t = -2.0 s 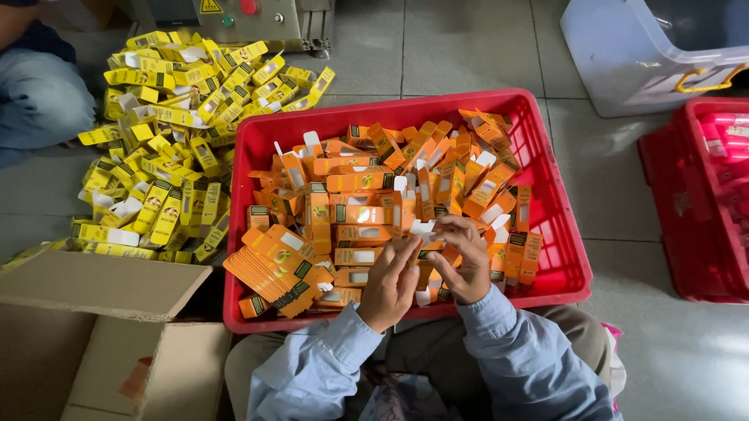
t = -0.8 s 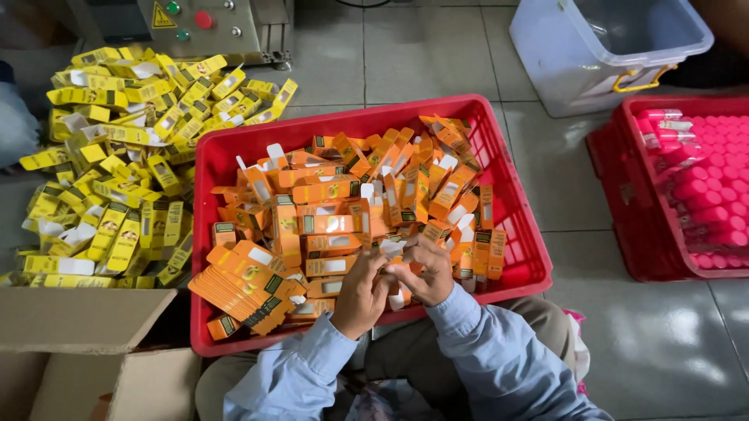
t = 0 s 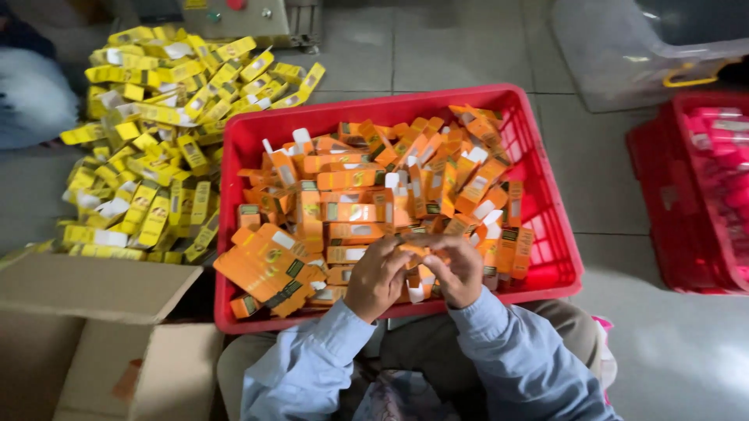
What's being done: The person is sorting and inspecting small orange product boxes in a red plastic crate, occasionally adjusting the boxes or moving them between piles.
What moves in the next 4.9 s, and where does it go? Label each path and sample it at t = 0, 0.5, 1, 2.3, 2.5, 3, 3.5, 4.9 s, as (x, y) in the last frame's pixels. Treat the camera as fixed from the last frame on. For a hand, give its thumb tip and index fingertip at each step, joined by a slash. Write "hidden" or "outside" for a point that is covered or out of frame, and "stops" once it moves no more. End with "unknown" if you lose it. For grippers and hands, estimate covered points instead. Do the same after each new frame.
small orange product box: (414, 255) (411, 255) (408, 256) (410, 254) (411, 254) (403, 270) (410, 269) (406, 260)
left hand: (411, 261)/(413, 250) (396, 255)/(405, 248) (398, 257)/(406, 250) (385, 249)/(405, 257) (403, 260)/(408, 258) (410, 258)/(398, 222) (413, 271)/(406, 258) (385, 258)/(410, 267)
right hand: (417, 258)/(425, 248) (413, 268)/(420, 253) (413, 269)/(416, 257) (415, 259)/(413, 258) (417, 263)/(423, 260) (411, 270)/(413, 250) (409, 275)/(420, 258) (412, 268)/(409, 262)

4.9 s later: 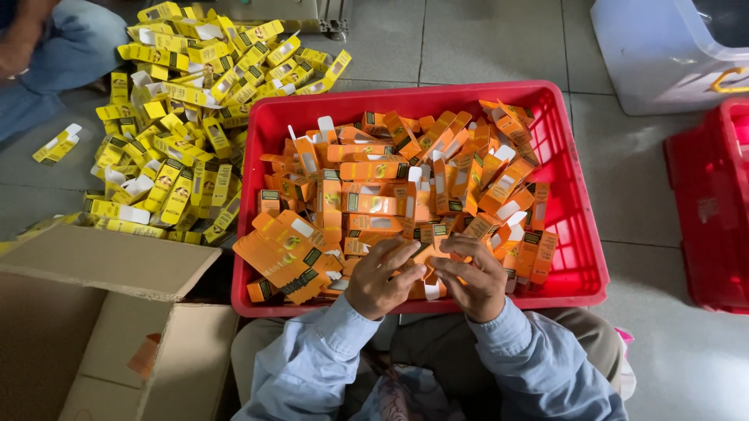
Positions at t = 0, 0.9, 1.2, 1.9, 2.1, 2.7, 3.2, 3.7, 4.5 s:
small orange product box: (428, 257) (423, 265) (415, 255) (444, 236) (432, 245) (409, 259) (414, 261) (515, 239) (523, 266)
small orange product box: (300, 242) (300, 242) (300, 242) (300, 242) (300, 242) (300, 242) (300, 242) (294, 246) (363, 259)
left hand: (407, 254)/(432, 265) (419, 268)/(439, 285) (418, 259)/(404, 241) (399, 268)/(367, 213) (403, 263)/(386, 224) (414, 266)/(418, 231) (421, 284)/(410, 236) (272, 222)/(253, 214) (347, 248)/(328, 253)
right hand: (433, 266)/(431, 259) (435, 283)/(451, 259) (445, 274)/(440, 256) (436, 245)/(459, 218) (424, 260)/(444, 236) (419, 271)/(427, 224) (428, 272)/(433, 242) (531, 248)/(534, 205) (359, 310)/(389, 226)

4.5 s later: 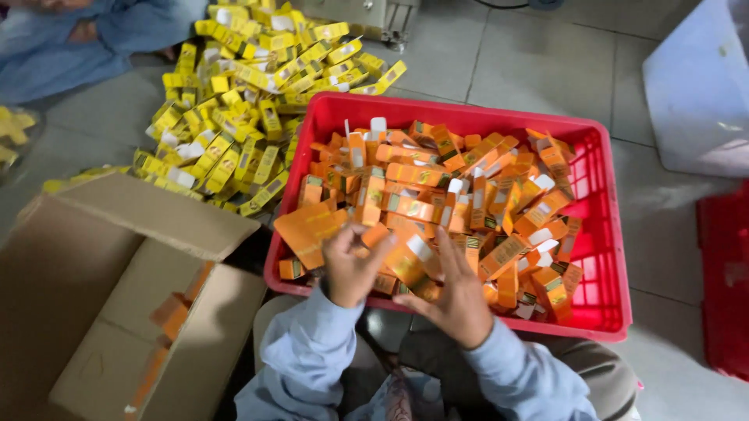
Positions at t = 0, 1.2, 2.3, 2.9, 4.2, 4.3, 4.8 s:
small orange product box: (404, 254) (454, 283) (452, 257) (457, 262) (466, 276) stops
left hand: (395, 239)/(376, 241) (477, 282)/(439, 279) (469, 278)/(454, 242) (455, 278)/(447, 231) (469, 296)/(460, 258) (473, 300)/(469, 261) (470, 300)/(476, 267)
right hand: (395, 300)/(439, 225) (446, 279)/(458, 257) (463, 256)/(474, 239) (457, 264)/(462, 241) (464, 294)/(473, 274) (465, 299)/(480, 274) (464, 300)/(476, 255)

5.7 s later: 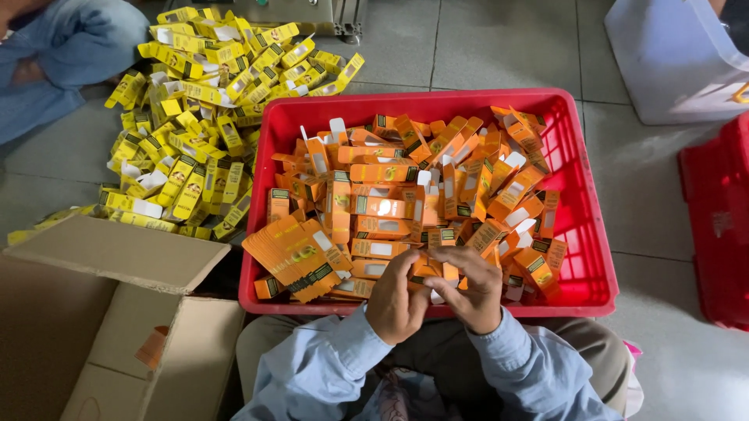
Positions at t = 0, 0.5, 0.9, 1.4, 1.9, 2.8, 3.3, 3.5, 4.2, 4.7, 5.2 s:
small orange product box: (428, 271) (425, 272) (427, 275) (425, 273) (430, 277) (409, 288) (408, 280) (401, 269) (408, 279) (434, 270) (423, 278)
left hand: (429, 281)/(420, 249) (425, 285)/(423, 244) (423, 289)/(426, 244) (424, 287)/(423, 243) (429, 288)/(431, 252) (399, 254)/(408, 249) (400, 246)/(425, 258) (379, 236)/(402, 244) (387, 247)/(410, 249) (403, 242)/(406, 258) (402, 246)/(405, 259)
right hand: (425, 278)/(434, 255) (429, 273)/(425, 254) (431, 264)/(425, 251) (435, 264)/(428, 253) (444, 273)/(439, 276) (431, 267)/(428, 252) (411, 276)/(414, 259) (437, 265)/(432, 254) (405, 277)/(416, 282) (434, 272)/(450, 286) (433, 277)/(446, 291)

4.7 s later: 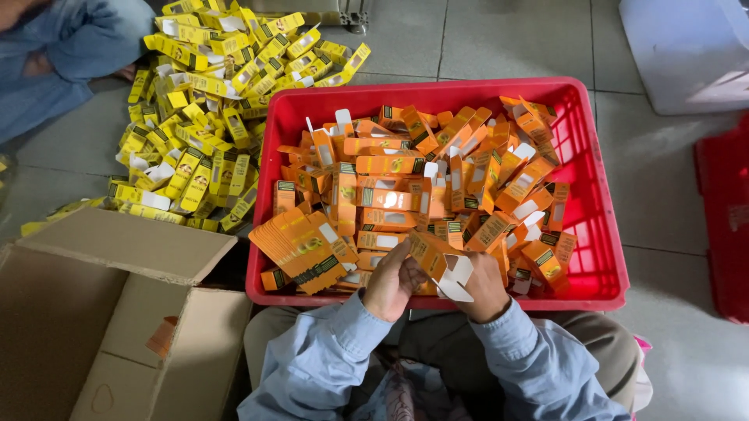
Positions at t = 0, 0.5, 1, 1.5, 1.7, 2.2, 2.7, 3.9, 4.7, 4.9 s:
small orange product box: (439, 264) (427, 272) (430, 269) (428, 240) (464, 178) (479, 142) stops
small orange product box: (328, 241) (328, 241) (328, 241) (328, 241) (328, 241) (314, 246) (313, 229) (423, 256) (421, 251) (427, 246)
left hand: (407, 237)/(411, 252) (406, 240)/(409, 253) (404, 240)/(414, 242) (400, 240)/(409, 239) (353, 223)/(341, 199) (295, 243)/(262, 228) (290, 233)/(265, 220) (440, 257)/(419, 240) (421, 263)/(430, 247) (436, 260)/(414, 215)
right hand: (438, 266)/(455, 280) (437, 271)/(451, 286) (440, 265)/(452, 289) (430, 252)/(421, 254) (463, 192)/(464, 196) (466, 197)/(479, 187) (309, 264)/(335, 243) (432, 258)/(435, 247) (428, 250)/(430, 213) (428, 251)/(439, 207)

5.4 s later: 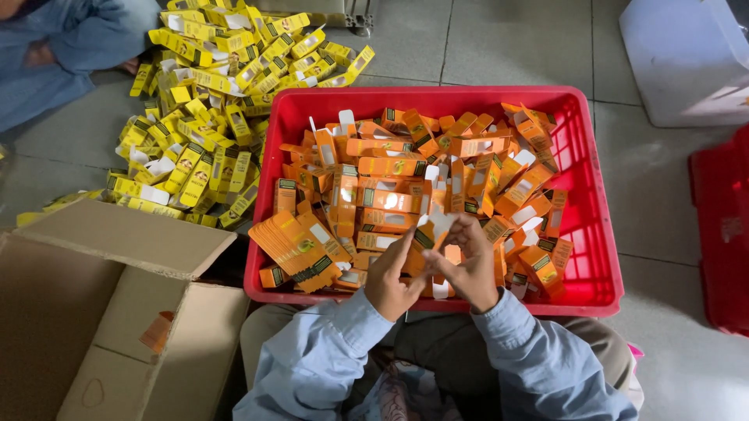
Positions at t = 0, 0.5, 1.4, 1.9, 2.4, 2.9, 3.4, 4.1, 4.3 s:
small orange product box: (426, 243) (421, 242) (433, 247) (446, 263) (446, 261) (426, 264) (438, 269) (417, 272) (414, 272)
left hand: (432, 264)/(414, 223) (422, 257)/(401, 216) (418, 264)/(417, 232) (435, 275)/(440, 240) (428, 273)/(444, 249) (429, 276)/(423, 238) (437, 284)/(435, 252) (422, 276)/(420, 255) (417, 275)/(416, 252)
right hand: (426, 249)/(445, 213) (420, 253)/(431, 224) (436, 253)/(438, 252) (459, 245)/(452, 239) (467, 236)/(457, 229) (430, 265)/(433, 241) (431, 276)/(441, 263) (429, 266)/(433, 247) (426, 260)/(419, 251)

